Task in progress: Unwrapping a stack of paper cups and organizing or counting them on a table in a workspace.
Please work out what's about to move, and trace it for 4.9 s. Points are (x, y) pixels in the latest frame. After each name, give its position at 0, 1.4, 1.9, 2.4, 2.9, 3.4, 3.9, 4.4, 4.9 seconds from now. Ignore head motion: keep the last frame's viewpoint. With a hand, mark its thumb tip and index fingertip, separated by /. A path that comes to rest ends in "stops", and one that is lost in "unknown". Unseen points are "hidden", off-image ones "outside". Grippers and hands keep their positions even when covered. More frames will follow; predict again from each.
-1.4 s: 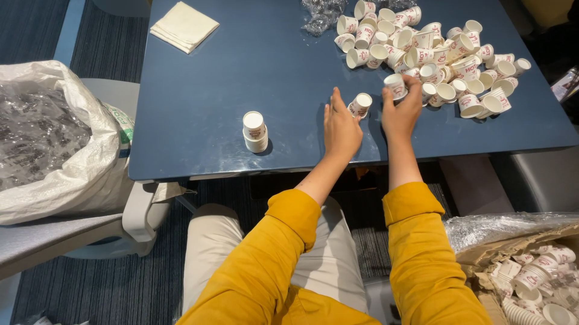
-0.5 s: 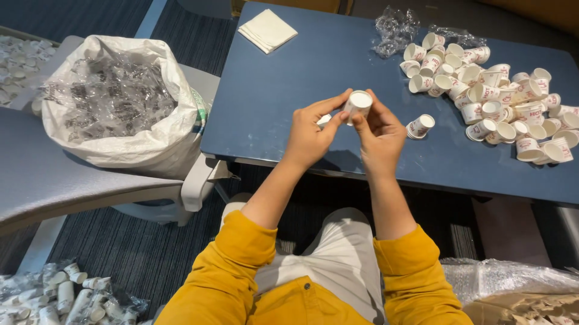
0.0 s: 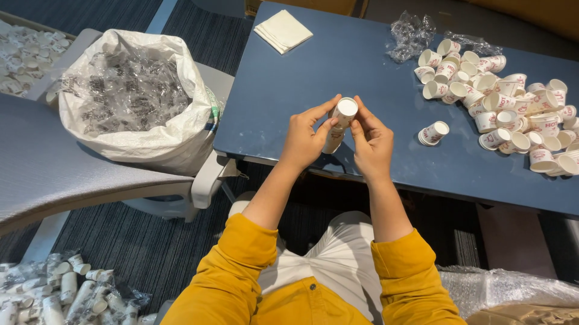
white paper cup: (345, 112) (336, 126) (338, 120) (338, 120) (338, 120) (338, 120) (338, 120) hidden hidden
white paper cup: (432, 135) (432, 135) (435, 128) (404, 142) (393, 168) (377, 159) (357, 173) (344, 131) (351, 107)
white paper cup: hidden hidden hidden hidden (395, 166) (382, 158) (426, 141) (431, 137) (431, 137)
white paper cup: (435, 132) (435, 132) (438, 126) (407, 140) (443, 135) (455, 131) stops
left hand: (335, 119)/(339, 95) (322, 132)/(332, 112) (350, 154)/(360, 145) (400, 154)/(394, 133) (387, 179)/(384, 161) (369, 173)/(365, 153) (347, 180)/(346, 166) (334, 138)/(331, 124) (344, 113)/(344, 95)
right hand: (351, 120)/(356, 99) (339, 131)/(346, 120) (426, 125)/(449, 106) (401, 142)/(404, 128) (433, 134)/(452, 123) (372, 165)/(376, 140) (413, 142)/(436, 130) (354, 139)/(358, 115) (354, 114)/(367, 95)

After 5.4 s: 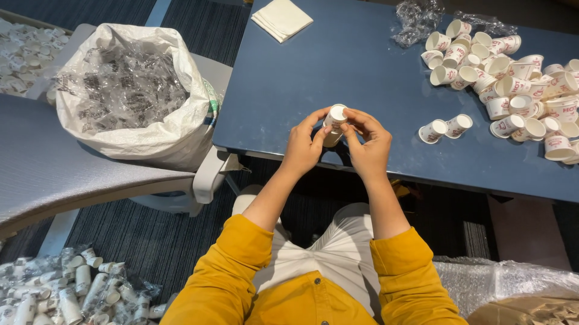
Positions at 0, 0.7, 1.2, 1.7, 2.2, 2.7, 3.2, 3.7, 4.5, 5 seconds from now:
white paper cup: (432, 132) (422, 129) (410, 120) (348, 103) (339, 114) (343, 112) (343, 112) hidden hidden hidden
white paper cup: (458, 125) (458, 125) (458, 125) (458, 125) (458, 125) (456, 125) (389, 106) (345, 105) (335, 121) (334, 116)
left hand: (329, 126)/(332, 108) (345, 175)/(351, 173) (343, 140)/(348, 126) (341, 110)/(343, 86) (329, 123)/(333, 102) (351, 157)/(360, 152) (375, 127)/(380, 100) (335, 116)/(336, 95) (326, 126)/(333, 104) (347, 152)/(313, 95)
right hand: (342, 122)/(344, 110) (419, 138)/(432, 123) (410, 121)/(419, 113) (354, 107)/(358, 85) (346, 121)/(345, 101) (445, 126)/(477, 102) (377, 114)/(397, 90) (348, 112)/(355, 84) (339, 127)/(340, 104) (508, 125)/(540, 113)

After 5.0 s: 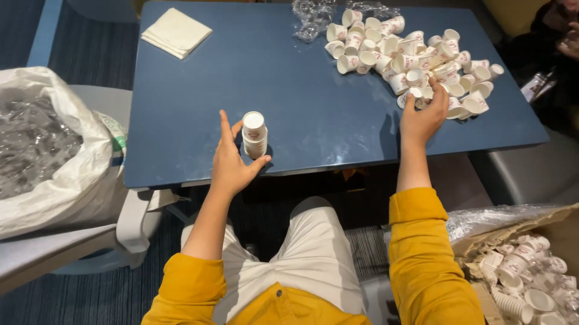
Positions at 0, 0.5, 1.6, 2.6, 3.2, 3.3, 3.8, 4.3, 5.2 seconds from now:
white paper cup: (409, 97) (393, 102) (329, 133) (242, 122) (246, 128) (246, 130) (245, 126) (245, 126) hidden
white paper cup: (413, 96) (398, 101) (361, 112) (358, 116) (358, 116) (358, 116) (362, 107) (289, 127) (247, 128)
left hand: (273, 158)/(220, 109) (268, 152)/(217, 110) (323, 135)/(315, 125) (242, 128)/(234, 104) (246, 134)/(242, 116) (247, 136)/(243, 120) (227, 163)/(225, 160) (280, 144)/(273, 119) (241, 134)/(242, 115)
right hand: (410, 94)/(431, 78) (387, 102)/(401, 102) (356, 111)/(368, 107) (256, 125)/(258, 103) (258, 130)/(255, 112) (259, 134)/(255, 114) (352, 106)/(367, 82) (297, 129)/(299, 109) (252, 133)/(248, 113)

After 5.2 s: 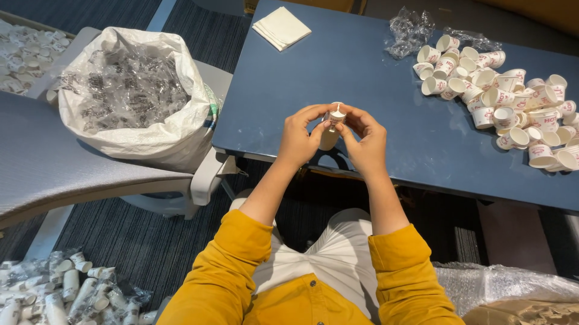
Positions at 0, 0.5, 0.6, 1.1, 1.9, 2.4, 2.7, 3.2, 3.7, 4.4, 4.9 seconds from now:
white paper cup: (433, 86) (433, 86) (433, 86) (428, 97) (351, 135) (345, 108) (340, 114) (343, 114) (343, 114) (343, 114) hidden
white paper cup: hidden hidden hidden hidden (452, 88) (452, 88) (452, 88) (452, 88) (441, 100) (355, 129) (349, 108)
left hand: (328, 121)/(334, 106) (308, 120)/(293, 91) (298, 111)/(289, 93) (295, 108)/(297, 104) (351, 141)/(350, 120) (341, 113)/(344, 92) (333, 118)/(338, 101) (331, 141)/(306, 90) (310, 118)/(310, 100) (353, 139)/(356, 107) (341, 110)/(347, 87)
right hand: (337, 123)/(340, 106) (411, 109)/(429, 94) (428, 104)/(448, 89) (433, 101)/(438, 99) (355, 152)/(366, 133) (353, 112)/(356, 91) (347, 117)/(349, 100) (393, 107)/(405, 87) (441, 99)/(448, 97) (370, 137)/(378, 119) (355, 119)/(363, 97)

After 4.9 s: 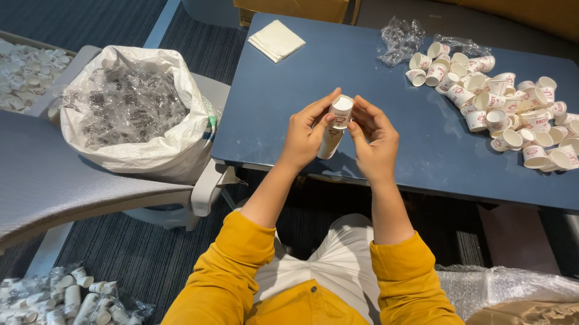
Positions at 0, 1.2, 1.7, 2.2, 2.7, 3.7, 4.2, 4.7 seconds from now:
stack of paper cups: (330, 140) (330, 140) (330, 140) (330, 140) (330, 140) (336, 132) (369, 134) (420, 131)
white paper cup: (507, 141) (510, 141) (430, 132) (340, 134) (340, 102) (344, 118) hidden hidden
left hand: (333, 113)/(338, 90) (310, 127)/(292, 96) (317, 150)/(317, 143) (337, 140)/(332, 108) (339, 110)/(343, 82) (324, 158)/(328, 126) (345, 157)/(347, 128) (423, 148)/(419, 118)
right hand: (347, 121)/(354, 100) (499, 147)/(523, 139) (435, 146)/(428, 148) (360, 148)/(367, 130) (346, 114)/(354, 93) (322, 148)/(349, 114) (352, 142)/(403, 119) (424, 129)/(417, 119)

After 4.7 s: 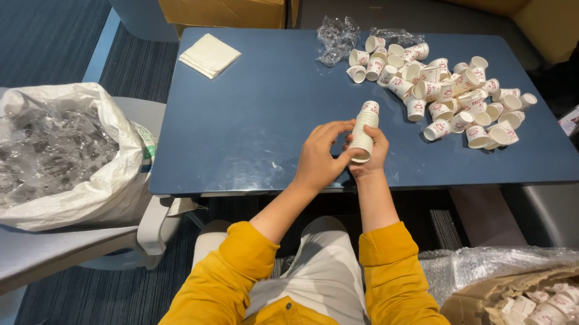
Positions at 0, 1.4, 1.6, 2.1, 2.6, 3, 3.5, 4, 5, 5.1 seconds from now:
stack of paper cups: (364, 132) (342, 140) (337, 141) (339, 144) (341, 143) (341, 144) (342, 142) (337, 144) stops
clear plastic sleeve: (337, 42) (282, 128) (282, 134) (281, 134) (295, 129) (302, 126) (294, 134) (287, 130) stops
white paper cup: (358, 59) (358, 59) (358, 59) (358, 59) (283, 79) (340, 94) stops
left hand: (360, 156)/(350, 126) (250, 134)/(245, 125) (249, 138)/(248, 131) (244, 134)/(244, 110) (283, 83)/(275, 73) (342, 99)/(342, 85) (304, 106)/(299, 88) (255, 127)/(258, 123) (282, 132)/(289, 120) (286, 134)/(289, 119)
right hand: (366, 129)/(360, 119) (344, 148)/(334, 108) (342, 148)/(325, 112) (343, 151)/(323, 125) (343, 151)/(327, 129) (344, 153)/(329, 131) (346, 151)/(328, 127) (346, 156)/(316, 125) (338, 151)/(313, 125) (337, 150)/(313, 126)

